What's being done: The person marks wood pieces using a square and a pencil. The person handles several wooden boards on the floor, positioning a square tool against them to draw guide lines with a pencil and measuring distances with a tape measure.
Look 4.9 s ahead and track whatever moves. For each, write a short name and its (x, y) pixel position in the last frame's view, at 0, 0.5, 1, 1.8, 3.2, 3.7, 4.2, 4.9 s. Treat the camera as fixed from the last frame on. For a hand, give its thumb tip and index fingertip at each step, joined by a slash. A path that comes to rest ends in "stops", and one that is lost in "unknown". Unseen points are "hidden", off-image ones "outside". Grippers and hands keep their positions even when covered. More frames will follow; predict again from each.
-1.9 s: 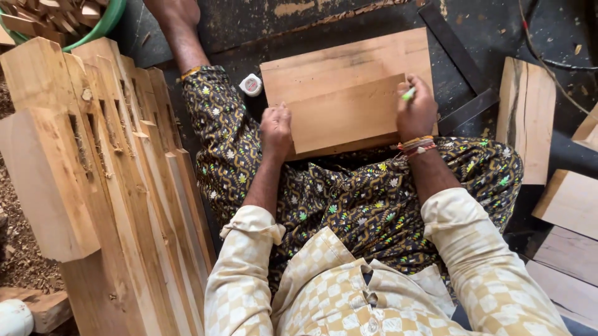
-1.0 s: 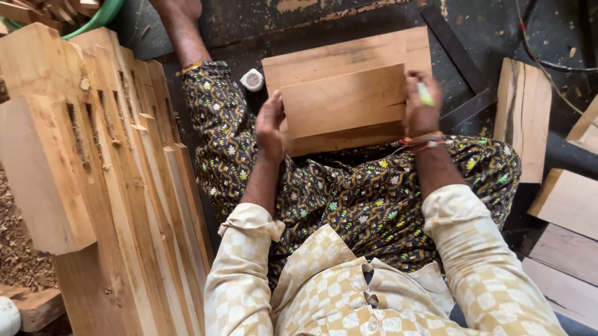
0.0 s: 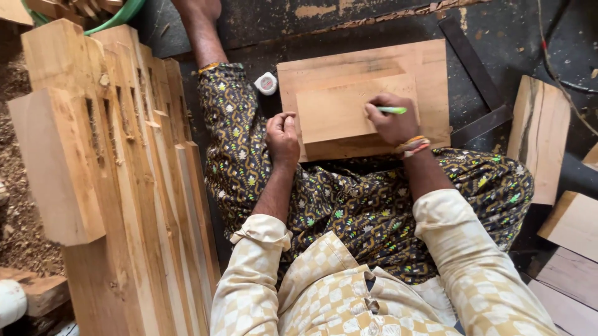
small rectangular wooden board: (355, 108) (356, 111) (365, 113) (375, 114) (387, 135) stops
green pen: (390, 110) (417, 108) (452, 104) (371, 122) (524, 104) (495, 96) (393, 183) (397, 172)
blue and white tape measure: (266, 84) (266, 84) (266, 84) (266, 84) (266, 84) (276, 96) (313, 158) (377, 179)
left hand: (288, 117)/(293, 115) (298, 120)/(297, 118) (310, 122)/(298, 101) (316, 133)/(308, 117) (271, 113)/(271, 92) (277, 100)/(268, 79) (310, 173)/(298, 138) (366, 198)/(369, 170)
right hand: (368, 105)/(367, 105) (416, 101)/(419, 101) (444, 85)/(437, 87) (348, 115)/(349, 116) (513, 103)/(509, 106) (487, 80)/(483, 77) (379, 167)/(381, 152) (372, 183)/(384, 154)

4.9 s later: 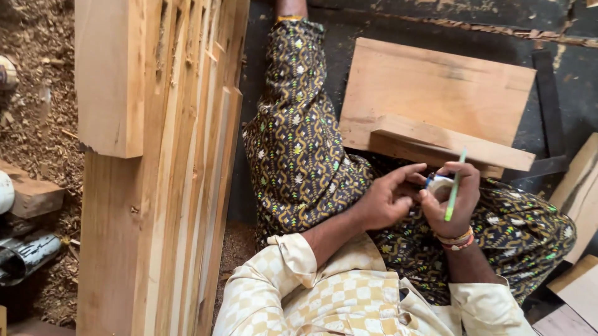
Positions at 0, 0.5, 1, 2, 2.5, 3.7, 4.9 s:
green pen: (455, 187) (479, 190) (524, 170) (575, 192) (581, 183) (588, 182) (555, 181)
blue and white tape measure: (439, 188) (479, 173) (523, 167) (575, 182) (571, 186) (580, 175) (552, 172)
left hand: (411, 203)/(425, 175) (391, 150)/(386, 147) (390, 123)/(386, 127) (391, 131)/(382, 117) (488, 191)/(517, 167) (489, 199)/(524, 170) (485, 203)/(514, 172)
right hand: (423, 189)/(448, 164) (463, 171)/(479, 157) (503, 161)/(513, 164) (535, 171)/(556, 176) (549, 165)/(549, 174) (540, 174)/(563, 161) (529, 168)/(533, 161)

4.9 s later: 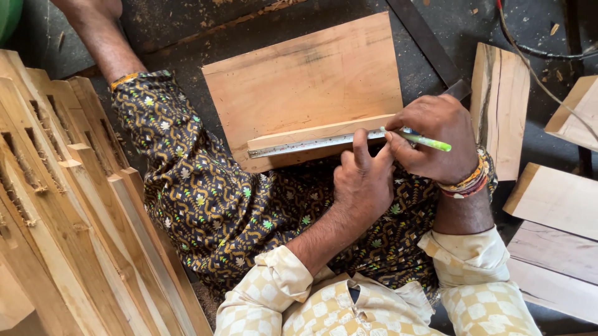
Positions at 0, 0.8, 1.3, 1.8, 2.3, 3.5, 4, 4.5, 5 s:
green pen: (419, 139) (408, 130) (400, 112) (394, 114) (395, 116) (396, 114) stops
blue and white tape measure: (411, 133) hidden hidden hidden hidden hidden hidden hidden (438, 112)
left hand: (385, 171)/(392, 134) (391, 174)/(394, 137) (388, 169)/(393, 134) (388, 169)/(389, 132) (387, 168)/(387, 134) (388, 170)/(389, 139) (388, 169)/(390, 138) (386, 169)/(390, 137) (383, 167)/(382, 141)
right hand: (392, 136)/(393, 126) (381, 125)/(383, 116) (376, 126)/(380, 119) (373, 130)/(378, 124) (374, 132)/(380, 124) (376, 129)/(386, 124) (374, 130)/(386, 123) (376, 129)/(385, 123) (363, 99)/(366, 94)

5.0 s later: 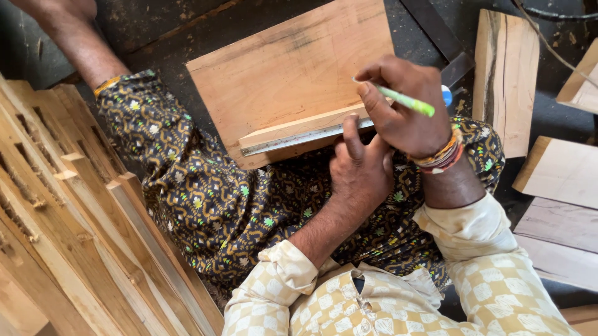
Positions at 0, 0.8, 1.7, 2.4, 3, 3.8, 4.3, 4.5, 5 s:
green pen: (397, 97) (299, 130) (310, 119) (307, 122) (303, 126) (303, 123) (374, 124) (440, 126) (367, 171)
blue and white tape measure: (443, 96) (414, 108) (428, 103) (430, 106) (430, 104) (432, 104) (423, 102) (423, 115) (265, 143)
left hand: (386, 156)/(384, 129) (397, 134)/(388, 112) (397, 138)/(393, 115) (396, 139)/(396, 115) (395, 141)/(397, 117) (392, 149)/(399, 124) (379, 153)/(392, 122) (370, 158)/(382, 122) (252, 153)/(243, 154)
right hand: (362, 85)/(365, 80) (268, 135)/(271, 131) (283, 131)/(284, 128) (281, 132)/(282, 130) (273, 138)/(275, 132) (273, 133)/(276, 128) (351, 95)/(357, 88) (395, 108)/(411, 106) (349, 138)/(358, 127)

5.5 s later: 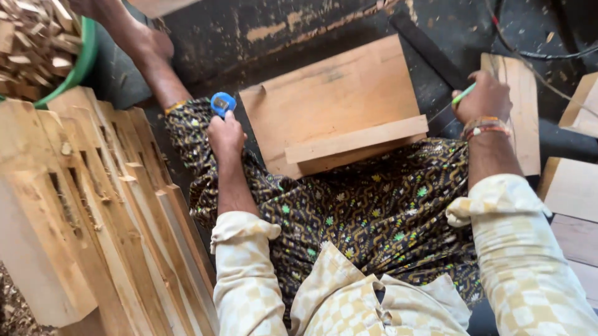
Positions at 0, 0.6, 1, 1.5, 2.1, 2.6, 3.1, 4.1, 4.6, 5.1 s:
small rectangular wooden board: (357, 141) (357, 141) (357, 141) (357, 141) (341, 151) stops
green pen: (463, 94) (469, 96) (514, 214) (468, 224) (401, 176) (403, 178) (404, 178) (408, 149) (417, 160) (405, 157)
black metal try square: (437, 60) (438, 65) (523, 156) (415, 146) (348, 106) (359, 97) stops
left hand: (232, 111)/(231, 123) (256, 130)/(249, 120) (415, 217)/(412, 185) (352, 198)/(361, 184) (339, 167)/(358, 144) (349, 159)/(363, 135) (347, 158)/(364, 135) (343, 160)/(364, 137) (343, 162)/(365, 137) (342, 162)/(358, 139)
right hand: (454, 96)/(472, 81) (455, 93)/(472, 83) (481, 174)/(504, 177) (445, 187)/(443, 183) (369, 172)/(392, 153) (376, 165)/(391, 154) (377, 165)/(393, 156) (391, 134)/(394, 129) (390, 147)/(394, 142) (367, 177)/(392, 140)

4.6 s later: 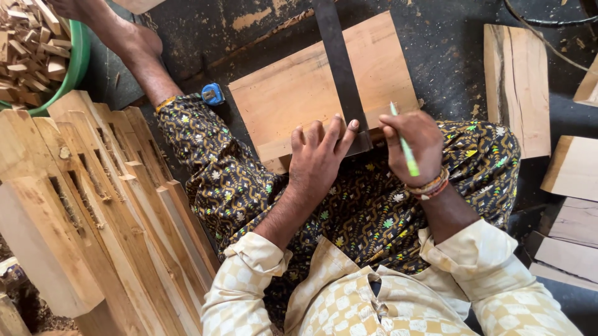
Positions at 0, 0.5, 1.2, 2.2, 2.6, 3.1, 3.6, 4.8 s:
green pen: (405, 142) (392, 140) stops
right hand: (376, 130)/(380, 125) (355, 163)/(378, 123) (354, 163)/(379, 123) (356, 160)/(376, 119) (377, 140)/(375, 105) (372, 127)/(370, 111) (375, 128)/(373, 112) (370, 131)/(371, 113)

